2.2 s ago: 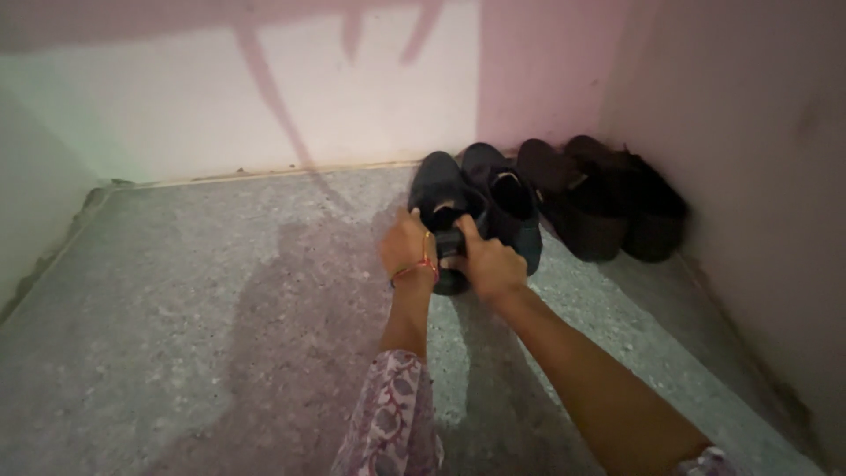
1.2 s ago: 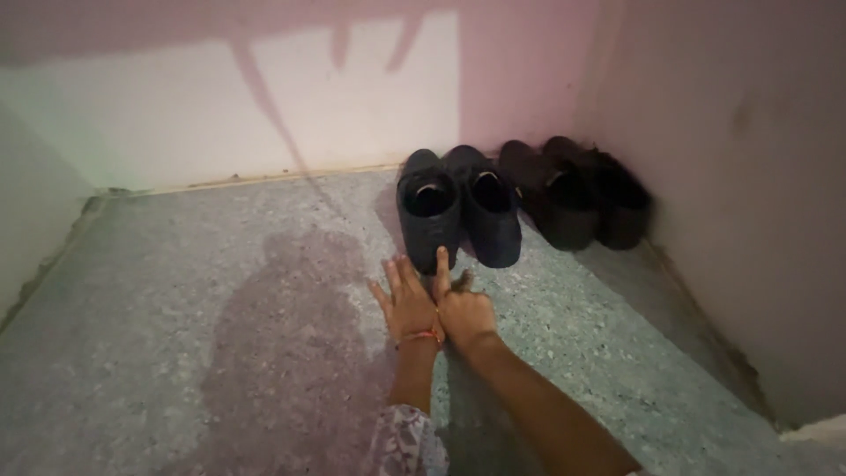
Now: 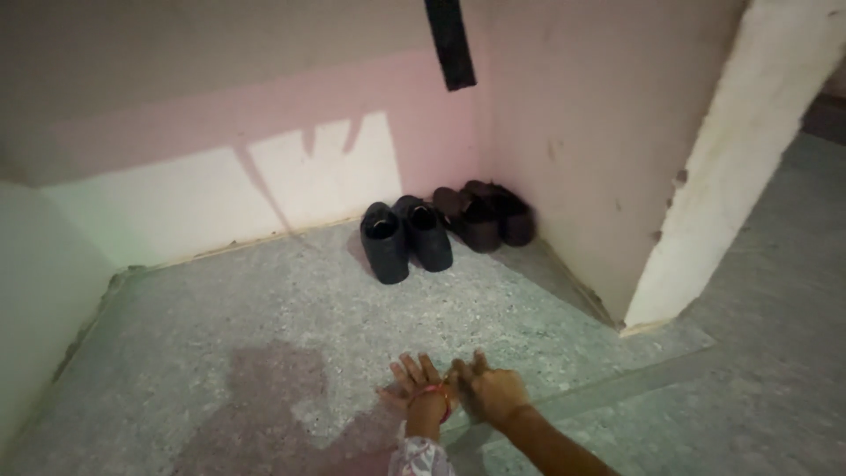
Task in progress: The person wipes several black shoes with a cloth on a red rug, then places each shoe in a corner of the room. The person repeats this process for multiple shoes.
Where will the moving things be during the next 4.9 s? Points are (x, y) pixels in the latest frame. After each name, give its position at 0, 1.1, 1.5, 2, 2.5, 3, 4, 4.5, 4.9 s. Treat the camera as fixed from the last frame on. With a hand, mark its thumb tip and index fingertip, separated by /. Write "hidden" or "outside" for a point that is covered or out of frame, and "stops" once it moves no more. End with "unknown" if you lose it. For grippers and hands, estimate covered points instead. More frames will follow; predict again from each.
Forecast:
left hand: (455, 378)/(422, 359) outside outside unknown
right hand: (469, 390)/(460, 363) outside unknown

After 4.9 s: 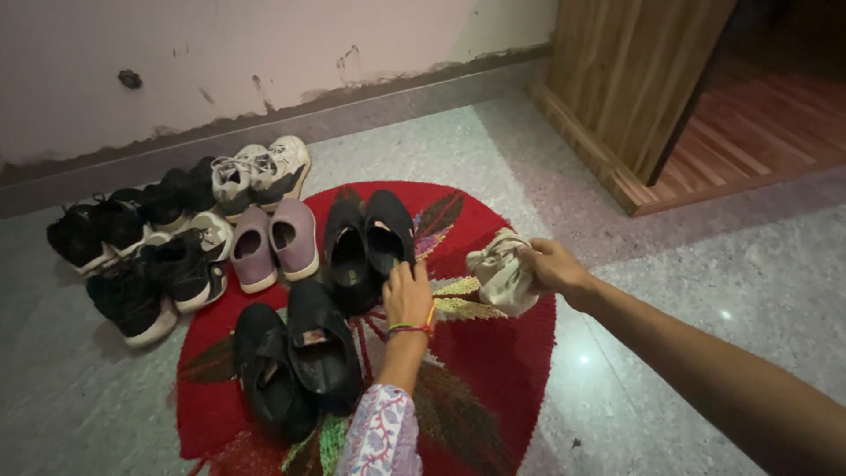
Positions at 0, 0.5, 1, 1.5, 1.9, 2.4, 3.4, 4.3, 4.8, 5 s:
beige cloth: (504, 272) (505, 300) (524, 291) (536, 321) (500, 302) (498, 287) (493, 300) (511, 263) (524, 336) (545, 291)
black slip-on shoe with pink tag: (389, 238) (388, 238) (421, 264) (528, 294) (515, 301) (511, 298) (514, 292) (516, 302) (522, 294) (527, 301)
left hand: (422, 278)/(418, 261) (399, 267)/(398, 268) (447, 300)/(443, 298) (532, 359)/(519, 343) (514, 369)/(505, 352) (514, 366)/(509, 350) (515, 367)/(512, 353) (526, 365)/(509, 347) (531, 352)/(520, 343) (560, 313)/(550, 321)
right hand: (521, 246)/(514, 258) (526, 280)/(517, 288) (554, 269)/(543, 277) (551, 356)/(544, 334) (515, 330)/(506, 301) (512, 317)/(504, 287) (513, 338)/(504, 306) (519, 280)/(515, 257) (545, 372)/(543, 335) (573, 316)/(574, 286)

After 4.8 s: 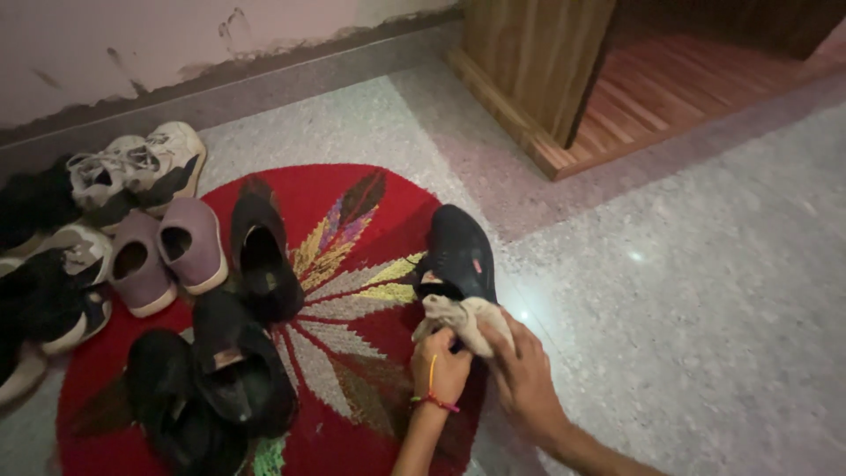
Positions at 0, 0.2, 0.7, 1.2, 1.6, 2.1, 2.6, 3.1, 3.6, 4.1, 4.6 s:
beige cloth: (465, 323) (483, 277) (505, 288) (513, 245) (511, 209) (503, 351) (488, 239) (494, 338) (470, 316) (536, 296) (504, 312)
black slip-on shoe with pink tag: (457, 280) (463, 288) (458, 290) (523, 319) (515, 296) (488, 272) (470, 263) (414, 290) (416, 340) (476, 346) (467, 345)
left hand: (474, 339)/(462, 331) (497, 296)/(489, 306) (486, 297)/(484, 279) (493, 255)/(515, 259) (536, 255)/(547, 248) (456, 269)/(464, 259) (471, 280)/(479, 275) (465, 313)/(433, 328) (432, 312)/(424, 352) (456, 303)/(474, 334) (449, 313)/(468, 318)
right hand: (490, 359)/(483, 322) (510, 300)/(508, 269) (516, 328)/(516, 289) (547, 251)/(549, 221) (528, 235)/(528, 198) (487, 380)/(488, 346) (477, 296)/(480, 262) (507, 374)/(491, 343) (482, 379)/(448, 320) (550, 338)/(541, 288) (520, 353)/(490, 318)

